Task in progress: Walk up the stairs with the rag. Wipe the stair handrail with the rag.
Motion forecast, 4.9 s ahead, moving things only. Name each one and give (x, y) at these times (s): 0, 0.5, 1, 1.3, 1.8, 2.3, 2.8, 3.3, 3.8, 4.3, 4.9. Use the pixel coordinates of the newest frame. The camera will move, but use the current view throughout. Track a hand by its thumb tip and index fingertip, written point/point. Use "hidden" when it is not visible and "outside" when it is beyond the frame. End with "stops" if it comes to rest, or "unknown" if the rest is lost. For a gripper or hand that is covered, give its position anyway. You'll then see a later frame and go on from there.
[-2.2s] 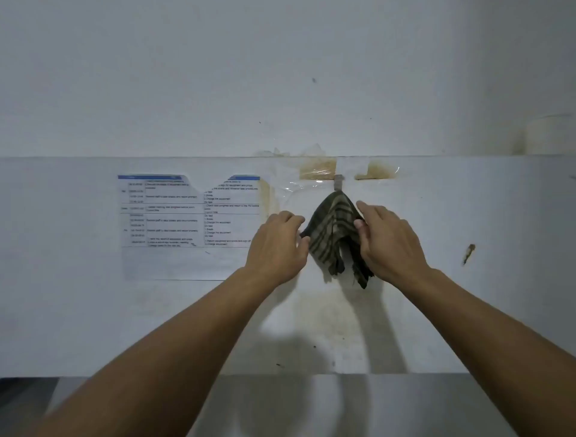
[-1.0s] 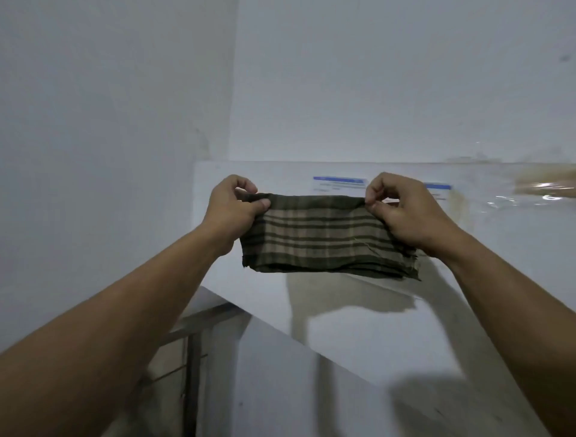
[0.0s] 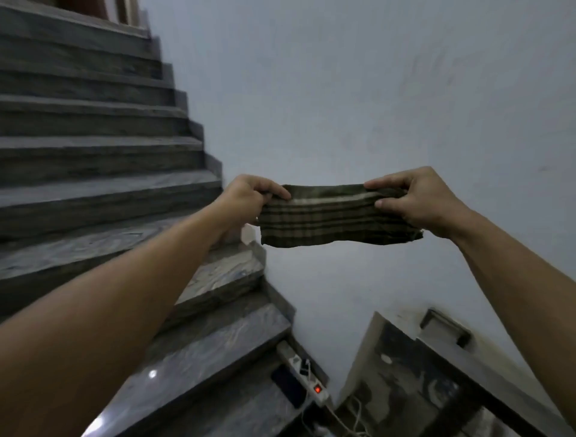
green plaid rag: (331, 214) (155, 193) (45, 94) (18, 18) outside outside outside outside outside outside outside
left hand: (269, 193)/(288, 198) (92, 184)/(96, 148) outside outside outside outside outside outside outside outside outside
right hand: (376, 204)/(365, 185) (193, 181)/(186, 163) (88, 87)/(78, 72) (57, 17)/outside outside outside outside outside outside outside outside

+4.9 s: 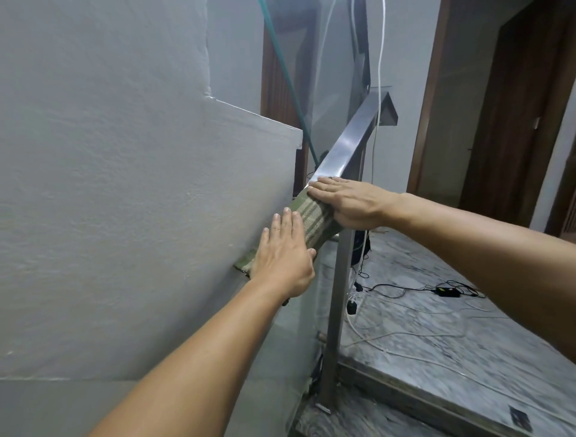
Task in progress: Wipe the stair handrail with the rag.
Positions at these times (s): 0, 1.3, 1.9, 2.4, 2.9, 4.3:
green plaid rag: (311, 223) outside outside hidden hidden hidden
left hand: (310, 244)/(294, 208) outside unknown
right hand: (336, 209)/(310, 187) outside/(129, 429) outside unknown

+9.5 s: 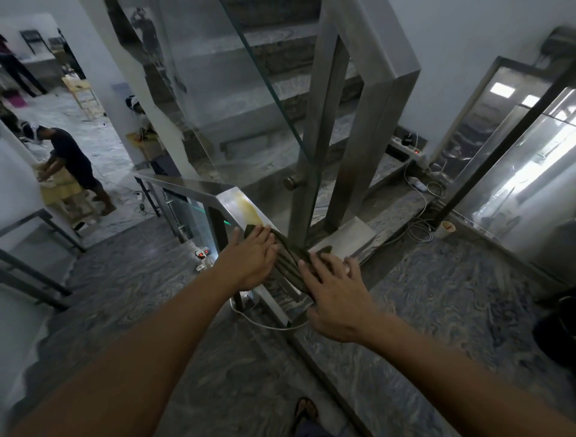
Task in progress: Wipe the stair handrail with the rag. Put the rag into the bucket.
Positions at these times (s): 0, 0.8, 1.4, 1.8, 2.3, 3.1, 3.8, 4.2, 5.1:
green plaid rag: (287, 261) (259, 211) (257, 231) (300, 263) (357, 244) (467, 243) outside outside outside
left hand: (275, 244)/(274, 229) (251, 201)/(252, 179) (245, 221)/(249, 196) (276, 268)/(279, 247) (334, 283)/(333, 261) (437, 233)/(434, 236) outside outside outside
right hand: (302, 302)/(301, 254) (244, 249)/(262, 218) (264, 250)/(269, 238) (322, 288)/(311, 267) (370, 246)/(359, 240) (499, 258)/(488, 247) outside outside outside

